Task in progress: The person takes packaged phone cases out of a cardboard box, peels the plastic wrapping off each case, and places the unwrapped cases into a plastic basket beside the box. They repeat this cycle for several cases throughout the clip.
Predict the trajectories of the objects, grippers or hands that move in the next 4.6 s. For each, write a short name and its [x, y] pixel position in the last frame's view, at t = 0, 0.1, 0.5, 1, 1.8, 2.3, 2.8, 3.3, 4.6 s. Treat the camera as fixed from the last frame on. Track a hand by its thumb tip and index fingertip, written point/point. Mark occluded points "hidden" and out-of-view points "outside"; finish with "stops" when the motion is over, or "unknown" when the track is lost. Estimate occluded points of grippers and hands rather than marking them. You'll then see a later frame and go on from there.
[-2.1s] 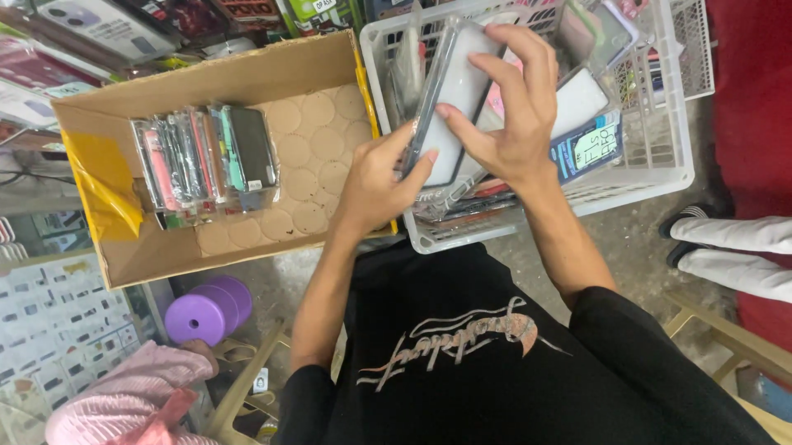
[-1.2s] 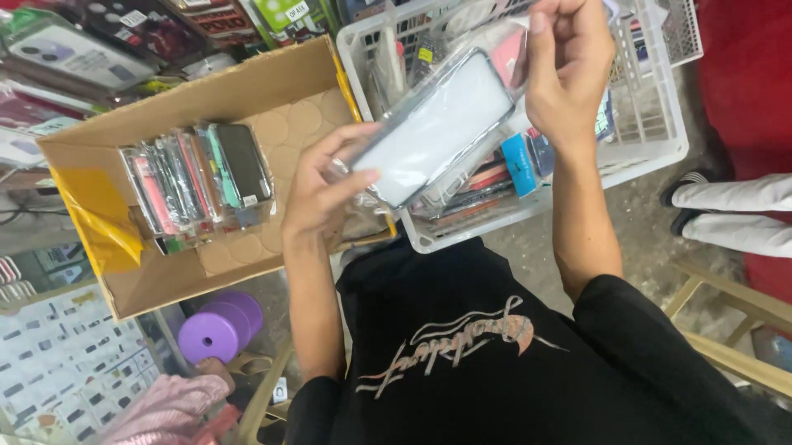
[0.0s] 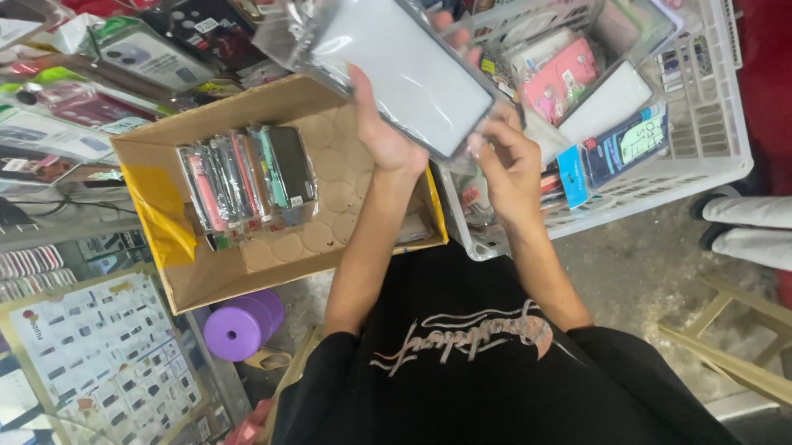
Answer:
dark phone case with JUST DO IT print: [402, 68] [410, 76] [395, 99] [387, 105] [424, 123] [397, 116] [447, 85] [389, 104] [431, 118]
clear plastic packaging sleeve: [384, 59] [391, 64] [380, 90] [368, 92] [305, 84] [290, 78] [325, 87] [359, 46] [434, 96]
white phone case insert: [402, 68] [410, 76] [395, 99] [387, 105] [424, 123] [397, 116] [447, 85] [389, 104] hidden
left hand: [343, 71]/[422, 22] [355, 76]/[430, 27] [295, 58]/[360, 11] [286, 44]/[315, 24] [205, 70]/[233, 41] [243, 83]/[264, 11] [321, 83]/[319, 24] [311, 90]/[401, 52] [419, 167]/[428, 74]
right hand: [473, 141]/[471, 135] [470, 142]/[467, 141] [457, 155]/[453, 141] [440, 164]/[437, 141] [468, 153]/[466, 159] [458, 150]/[448, 142] [500, 142]/[492, 143] [426, 156]/[457, 126] [503, 117]/[491, 131]

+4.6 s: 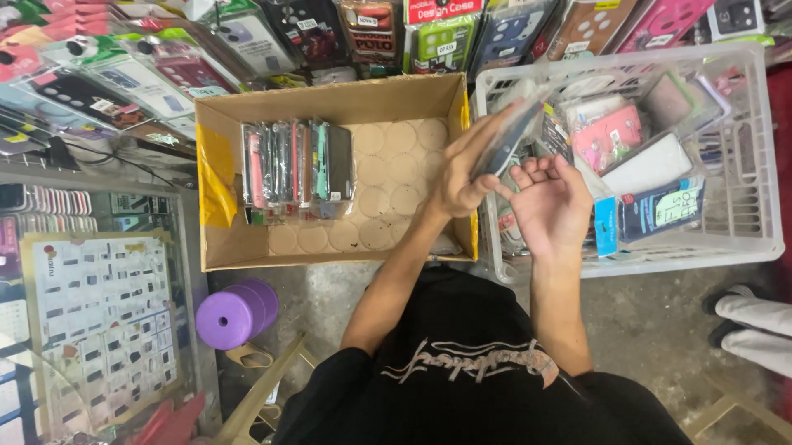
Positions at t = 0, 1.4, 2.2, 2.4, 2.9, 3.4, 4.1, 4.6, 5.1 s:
dark phone case with JUST DO IT print: [505, 142] [503, 170] [473, 136] [456, 120] [486, 134] [470, 133] [459, 104] [447, 141] [448, 138]
clear plastic packaging sleeve: [514, 124] [518, 136] [475, 108] [455, 98] [494, 108] [467, 93] [458, 75] [442, 83] [443, 82]
white phone case insert: hidden hidden [483, 147] [468, 135] [493, 143] [505, 153] [485, 162] [568, 149] [581, 147]
left hand: [487, 181]/[508, 105] [490, 210]/[504, 119] [463, 180]/[488, 109] [441, 167]/[472, 107] [472, 170]/[491, 107] [454, 164]/[485, 107] [465, 120]/[455, 93] [395, 100]/[470, 93] [392, 98]/[471, 89]
right hand: [563, 159]/[549, 169] [562, 167]/[543, 173] [547, 161]/[533, 170] [547, 160]/[533, 168] [559, 154]/[547, 163] [547, 162]/[518, 149] [468, 197]/[479, 157] [600, 166]/[560, 125] [619, 166]/[577, 121]

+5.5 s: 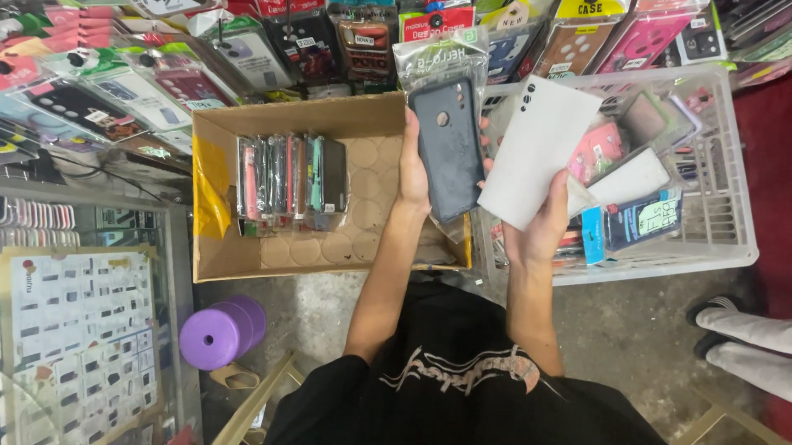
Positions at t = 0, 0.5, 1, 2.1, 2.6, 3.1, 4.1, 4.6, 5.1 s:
dark phone case with JUST DO IT print: [448, 148] [462, 149] [472, 141] [438, 135] [445, 141] [474, 138] [463, 157] [466, 157] [514, 168]
clear plastic packaging sleeve: [443, 93] [456, 94] [465, 92] [418, 91] [415, 88] [406, 75] [345, 70] [340, 66] [349, 74]
white phone case insert: [540, 151] [509, 139] [477, 141] [439, 135] [445, 141] [474, 138] hidden hidden hidden
left hand: [401, 112]/[482, 119] [424, 122]/[481, 114] [434, 128]/[492, 117] [443, 128]/[451, 97] [422, 159]/[456, 100] [447, 166]/[456, 122] [323, 90]/[345, 33] [307, 91]/[342, 32] [336, 98]/[342, 34]
right hand: [569, 171]/[530, 136] [514, 180]/[523, 140] [465, 183]/[478, 151] [469, 183]/[467, 189] [477, 183]/[469, 186] [504, 181]/[479, 163] [483, 202]/[491, 183] [495, 207]/[493, 188] [533, 195]/[538, 180]

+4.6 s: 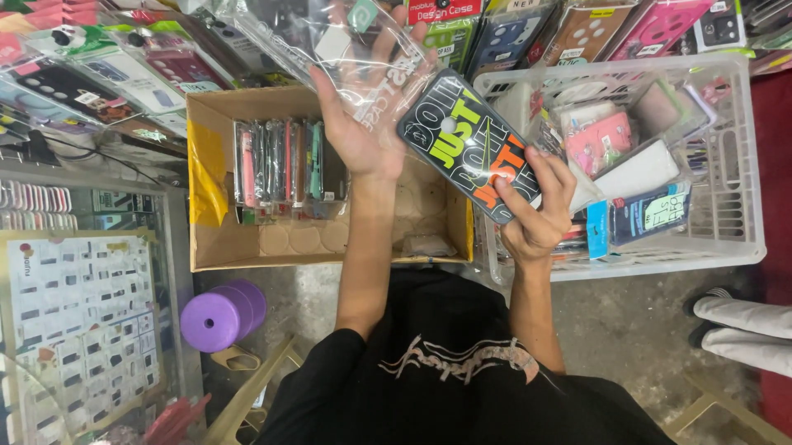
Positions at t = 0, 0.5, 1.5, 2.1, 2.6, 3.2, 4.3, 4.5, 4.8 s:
dark phone case with JUST DO IT print: [470, 146] [520, 158] [487, 149] [492, 160] [501, 158] [492, 143] [526, 124] [520, 123] [520, 118]
clear plastic packaging sleeve: [340, 47] [350, 56] [329, 57] [370, 62] [385, 60] [389, 43] [470, 38] [474, 41] [464, 43]
white phone case insert: hidden hidden [487, 149] [492, 160] [501, 158] [492, 143] [526, 124] [520, 123] [520, 118]
left hand: [306, 73]/[343, 11] [336, 81]/[343, 12] [372, 112]/[407, 38] [381, 101]/[396, 29] [372, 94]/[437, 40] [429, 103]/[429, 33] [463, 117]/[460, 73] [462, 120]/[457, 83] [474, 130]/[474, 104]
right hand: [498, 199]/[498, 179] [538, 187]/[544, 171] [527, 188]/[517, 177] [533, 188]/[524, 175] [540, 185]/[538, 166] [526, 184]/[525, 169] [545, 179]/[548, 162] [542, 177]/[538, 160] [536, 175]/[536, 156]

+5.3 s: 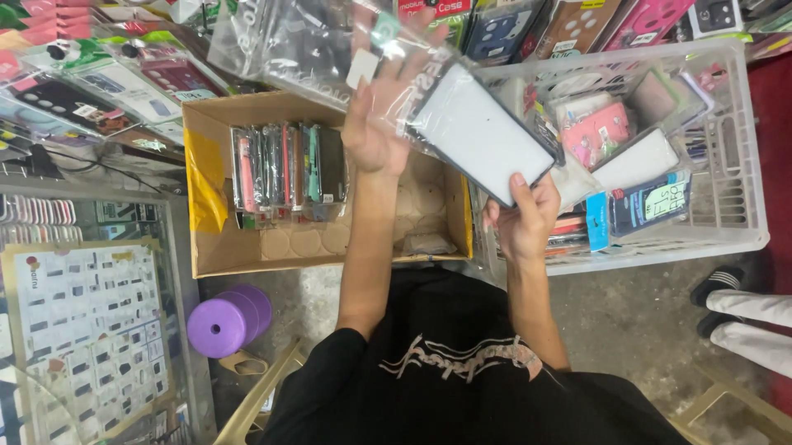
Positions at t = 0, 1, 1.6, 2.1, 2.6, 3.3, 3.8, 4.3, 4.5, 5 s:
dark phone case with JUST DO IT print: [483, 133] [476, 128] [471, 107] [505, 74] [451, 73] [488, 102] [520, 103] [562, 85] [570, 88] [509, 102]
clear plastic packaging sleeve: [340, 59] [401, 51] [461, 85] [505, 80] [463, 88] [488, 99] [523, 93] [565, 79] [574, 81] [512, 91]
white phone case insert: [483, 133] [476, 128] [471, 107] [505, 74] [451, 73] [488, 102] [520, 103] [562, 85] [570, 88] [509, 102]
left hand: [365, 92]/[368, 9] [432, 92]/[483, 67] [446, 103]/[511, 87] [507, 144]/[544, 135] [488, 133]/[484, 106] [486, 177]/[489, 134] [500, 222]/[488, 102] [493, 178]/[489, 169] [490, 170]/[480, 167] [498, 176]/[483, 130]
right hand: [519, 175]/[517, 155] [514, 177]/[508, 161] [483, 195]/[478, 188] [497, 174]/[495, 183] [510, 179]/[508, 180] [507, 196]/[519, 187] [539, 167]/[547, 176] [568, 171]/[564, 179] [566, 177]/[562, 182] [536, 177]/[540, 182]

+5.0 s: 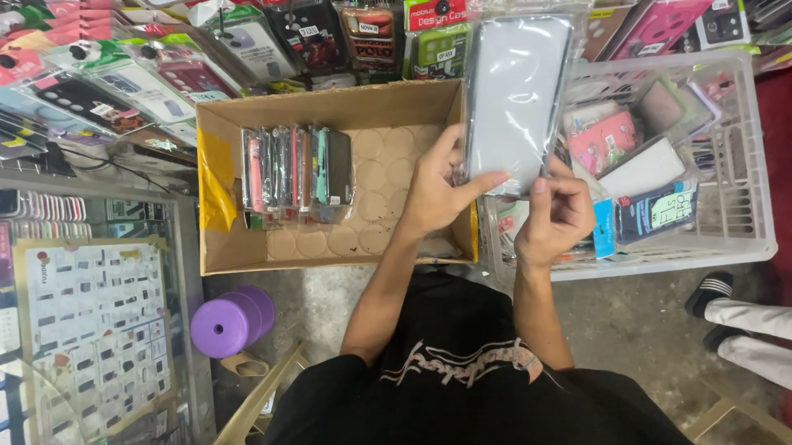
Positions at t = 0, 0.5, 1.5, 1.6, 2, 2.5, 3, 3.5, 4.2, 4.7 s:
dark phone case with JUST DO IT print: [515, 105] [519, 107] [497, 118] [496, 119] [485, 122] [487, 111] [501, 187] [451, 155] [339, 162] [346, 149]
clear plastic packaging sleeve: [519, 94] [521, 107] [503, 100] [502, 101] [490, 104] [489, 105] [500, 198] [450, 161] [338, 167] [345, 152]
white phone case insert: [515, 105] [519, 107] [497, 118] [496, 119] [485, 122] [484, 116] hidden hidden hidden hidden
left hand: [502, 178]/[488, 132] [491, 155]/[482, 124] [482, 166]/[484, 138] [483, 165]/[483, 137] [469, 169]/[469, 135] [453, 155]/[447, 124] [456, 152]/[467, 108] [445, 143]/[439, 131] [346, 144]/[331, 140] [368, 165]/[371, 148]
right hand: [540, 180]/[544, 186] [521, 166]/[528, 147] [512, 170]/[515, 151] [511, 170]/[514, 151] [513, 174]/[514, 166] [528, 155]/[514, 155] [528, 169]/[513, 147] [526, 163]/[523, 146] [617, 176]/[613, 168] [594, 189]/[609, 173]

